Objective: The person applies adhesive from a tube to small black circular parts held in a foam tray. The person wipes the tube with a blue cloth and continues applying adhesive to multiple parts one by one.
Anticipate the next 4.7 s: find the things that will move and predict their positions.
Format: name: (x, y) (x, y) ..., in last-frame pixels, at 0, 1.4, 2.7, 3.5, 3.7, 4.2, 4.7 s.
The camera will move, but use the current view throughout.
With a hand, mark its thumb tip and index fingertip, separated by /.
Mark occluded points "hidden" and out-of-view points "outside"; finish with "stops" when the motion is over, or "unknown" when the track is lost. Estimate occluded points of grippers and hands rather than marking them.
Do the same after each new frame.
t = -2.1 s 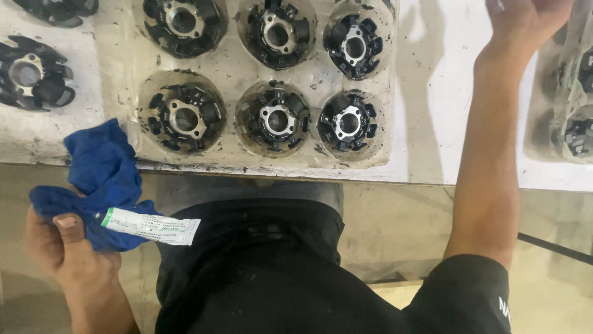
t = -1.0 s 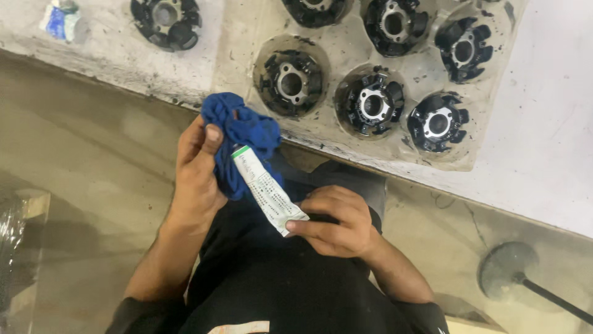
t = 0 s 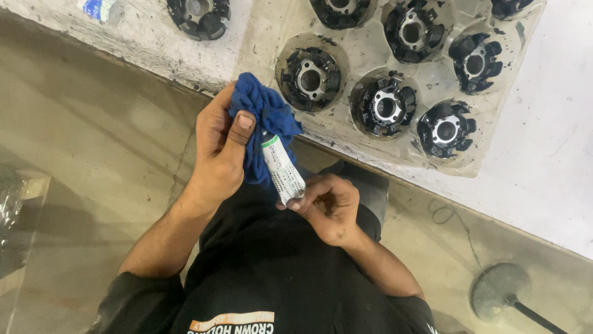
blue cloth: (264, 119) (280, 158) (257, 123) (233, 122) (232, 118) (177, 95) outside
white and blue adhesive tube: (282, 169) (290, 210) (299, 175) (286, 175) (285, 169) (296, 163) (311, 167)
left hand: (250, 113)/(269, 101) (261, 138)/(282, 123) (270, 154)/(262, 140) (239, 144)/(238, 139) (231, 144)/(230, 137) (171, 103)/(144, 84) (151, 20)/outside
right hand: (295, 202)/(305, 201) (290, 274)/(280, 246) (307, 183)/(320, 175) (298, 183)/(300, 186) (298, 179)/(304, 169) (315, 171)/(309, 155) (329, 175)/(322, 157)

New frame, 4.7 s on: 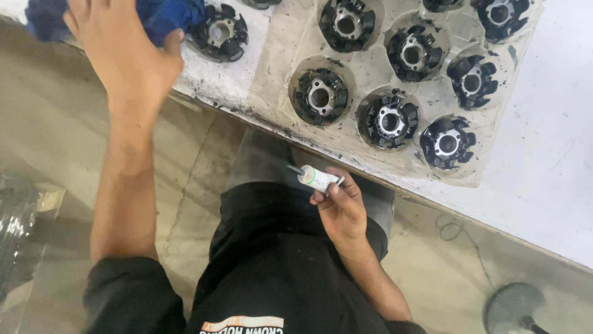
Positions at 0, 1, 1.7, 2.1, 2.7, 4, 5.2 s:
blue cloth: (153, 17) (132, 44) stops
white and blue adhesive tube: (319, 180) (388, 196) (385, 211) (375, 243) (374, 235) (379, 236) (380, 228)
black circular stator part: (320, 96) (312, 114) (297, 135) (318, 181) (322, 183) (312, 166) (313, 165)
left hand: (178, 46)/(156, 1) (321, 134)/(306, 113) (267, 168)/(288, 91) (312, 198)/(332, 164) (327, 201)/(339, 166) (274, 146)/(310, 133) (275, 141)/(318, 130)
right hand: (337, 188)/(329, 171) (395, 216)/(400, 192) (400, 227)/(407, 208) (386, 253)/(405, 253) (382, 246)/(401, 252) (384, 243)/(403, 251) (385, 234)/(407, 247)

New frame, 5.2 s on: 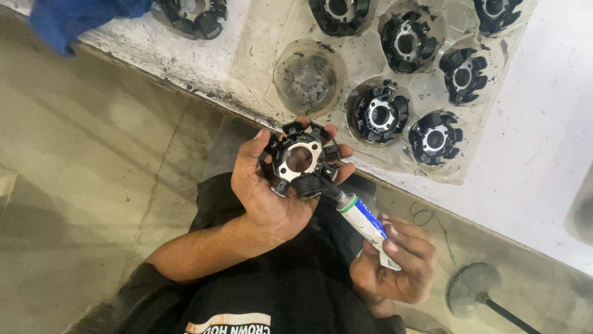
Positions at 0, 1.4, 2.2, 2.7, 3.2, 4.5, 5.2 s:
white and blue adhesive tube: (366, 225) (393, 207) (384, 233) (377, 250) (374, 245) (390, 246) (378, 235)
black circular stator part: (299, 160) (311, 86) stops
black circular stator part: (338, 9) (348, 24) (314, 146) (335, 181) (334, 183) (323, 165) (322, 162)
left hand: (258, 131)/(305, 120) (359, 44)/(347, 17) (289, 165)/(317, 114) (331, 202)/(355, 161) (335, 201)/(355, 165) (283, 149)/(326, 122) (290, 138)/(330, 124)
right hand: (371, 230)/(392, 244) (400, 225)/(409, 208) (390, 249)/(411, 247) (384, 260)/(410, 273) (379, 251)/(403, 266) (401, 256)/(423, 271) (385, 242)/(407, 258)

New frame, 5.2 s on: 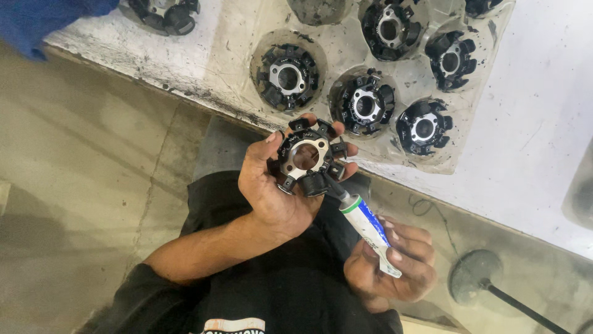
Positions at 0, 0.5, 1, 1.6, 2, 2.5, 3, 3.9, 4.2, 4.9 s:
white and blue adhesive tube: (368, 229) (411, 229) (403, 212) (416, 198) (377, 203) (366, 239) (352, 233) (360, 231) (371, 233) (359, 227)
black circular stator part: (306, 157) (280, 26) (298, 11) outside stops
black circular stator part: (389, 30) (389, 30) (389, 30) (377, 59) (291, 130) (315, 172) (310, 173) (305, 162) stops
left hand: (270, 134)/(312, 116) (238, 32)/(280, 14) unknown
right hand: (375, 236)/(397, 251) (422, 244)/(441, 243) (422, 227)/(433, 214) (425, 216)/(436, 200) (381, 219)/(399, 209) (370, 244)/(399, 255) (353, 243)/(381, 257) (364, 239)/(394, 253) (378, 242)/(407, 258) (362, 233)/(392, 251)

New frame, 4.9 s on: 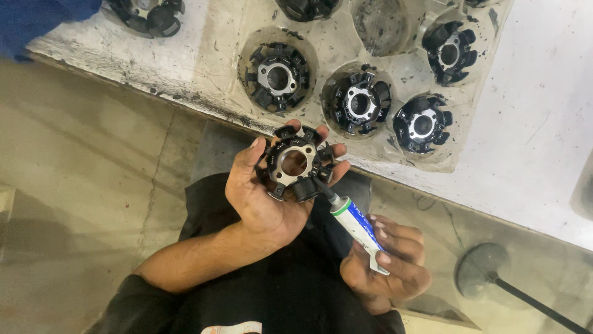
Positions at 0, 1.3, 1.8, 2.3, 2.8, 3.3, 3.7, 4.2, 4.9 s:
white and blue adhesive tube: (358, 228) (373, 236) (387, 236) (405, 228) (415, 231) (364, 244) (363, 244) (362, 241) (366, 239)
black circular stator part: (295, 163) (387, 21) stops
black circular stator part: (360, 103) (360, 103) (360, 103) (362, 114) (359, 168) (330, 182) (327, 183) (329, 176) (313, 167)
left hand: (254, 139)/(296, 124) outside (379, 52)/(388, 42) (374, 148)/(353, 115) (330, 205)/(341, 118) (313, 198)/(338, 164) (316, 196)/(337, 168) (322, 187)/(341, 161) (276, 148)/(312, 124)
right hand: (361, 234)/(391, 252) (380, 250)/(408, 255) (397, 249)/(424, 251) (419, 244)/(431, 235) (423, 251)/(432, 240) (374, 257)/(401, 265) (375, 251)/(402, 266) (363, 252)/(393, 266) (369, 246)/(404, 262)

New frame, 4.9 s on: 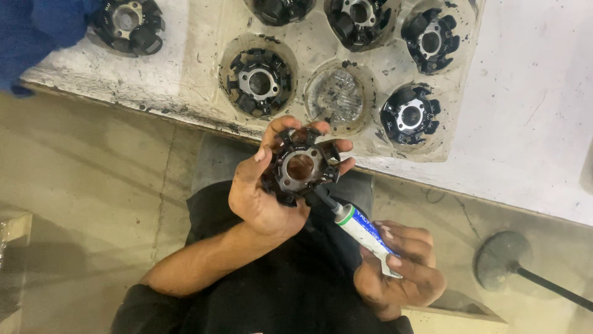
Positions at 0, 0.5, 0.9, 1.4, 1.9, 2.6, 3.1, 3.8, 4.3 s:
white and blue adhesive tube: (365, 236) (365, 234) (366, 235) (397, 241) (414, 256) (457, 232) (425, 190) (378, 237) (366, 242)
black circular stator part: (300, 167) (299, 169) (298, 169) (311, 108) (325, 104) (344, 98) stops
black circular stator part: (410, 115) (410, 115) (410, 115) (410, 115) (410, 115) (422, 127) (391, 221) (318, 194) (316, 193)
left hand: (261, 151)/(296, 125) (259, 151)/(299, 126) (258, 147)/(299, 128) (286, 75)/(318, 65) (364, 78)/(384, 67) (438, 157)/(408, 125) (396, 258)/(378, 197) (293, 212)/(332, 166) (298, 208)/(332, 175)
right hand: (369, 242)/(404, 255) (369, 240)/(400, 258) (368, 239)/(402, 257) (403, 254)/(438, 265) (422, 267)/(449, 276) (470, 253)/(475, 241) (443, 210)/(425, 182) (385, 249)/(413, 252) (371, 250)/(400, 266)

